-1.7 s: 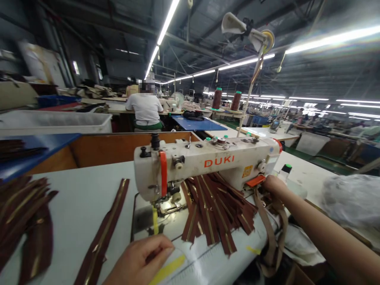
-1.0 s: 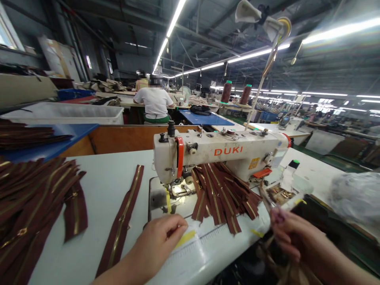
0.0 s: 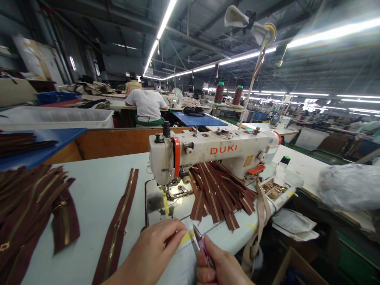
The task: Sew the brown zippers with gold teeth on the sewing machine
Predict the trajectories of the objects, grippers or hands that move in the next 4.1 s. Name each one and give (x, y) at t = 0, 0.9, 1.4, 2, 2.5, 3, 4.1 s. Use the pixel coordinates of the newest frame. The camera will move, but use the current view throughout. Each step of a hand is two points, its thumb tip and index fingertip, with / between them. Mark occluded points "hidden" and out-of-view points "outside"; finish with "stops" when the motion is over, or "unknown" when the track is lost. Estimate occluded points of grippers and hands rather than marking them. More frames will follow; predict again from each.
thin brown sewing thread: (186, 230) (173, 212) (169, 209) (165, 206) (161, 207) (160, 203) (166, 199)
left hand: (184, 230)/(185, 241) (174, 208)/(171, 222) unknown
right hand: (203, 235)/(204, 263) (266, 165)/(264, 164) (271, 167)/(268, 166) outside/(175, 251) (180, 247)/(173, 223) unknown

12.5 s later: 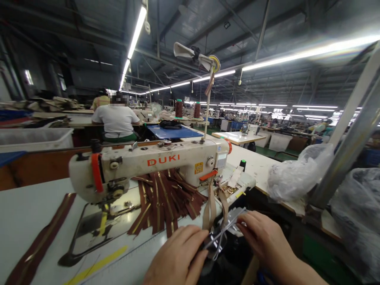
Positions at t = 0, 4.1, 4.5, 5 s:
thin brown sewing thread: hidden (105, 216) (83, 267) (93, 254)
right hand: (241, 224)/(238, 225) (96, 216)/(106, 217) (79, 272)/(89, 274) (90, 255)/(104, 255)

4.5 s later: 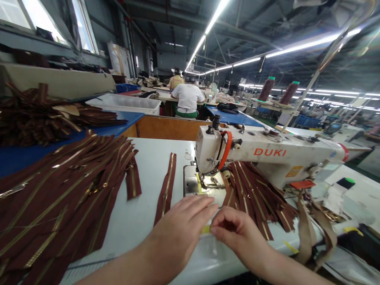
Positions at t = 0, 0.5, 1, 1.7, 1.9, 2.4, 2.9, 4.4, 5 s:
thin brown sewing thread: (211, 224) (220, 218) (206, 191) (204, 183) (204, 182) (205, 180) (204, 177) (206, 177) (205, 184)
left hand: (200, 226)/(218, 211) (212, 218)/(214, 226) (206, 196)/(204, 201) (203, 182)/(203, 187) (204, 183)/(204, 189) (203, 180)/(204, 183) (199, 177)/(201, 179) (202, 178)/(204, 181) (205, 183)/(202, 181)
right hand: (211, 228)/(215, 232) (224, 221)/(226, 224) (207, 184)/(207, 186) (205, 183)/(206, 185) (204, 182)/(205, 184) (205, 179)/(209, 184) (209, 177)/(212, 183) unknown

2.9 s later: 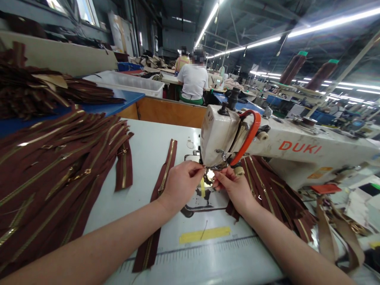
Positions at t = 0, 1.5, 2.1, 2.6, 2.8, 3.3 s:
thin brown sewing thread: (208, 170) (211, 171) (209, 179) (217, 189) (228, 209) (212, 192)
left hand: (202, 170)/(204, 173) (206, 171)/(208, 175) (209, 178)/(205, 175) (208, 175)/(206, 176) (225, 204)/(232, 195) (208, 194)/(214, 198)

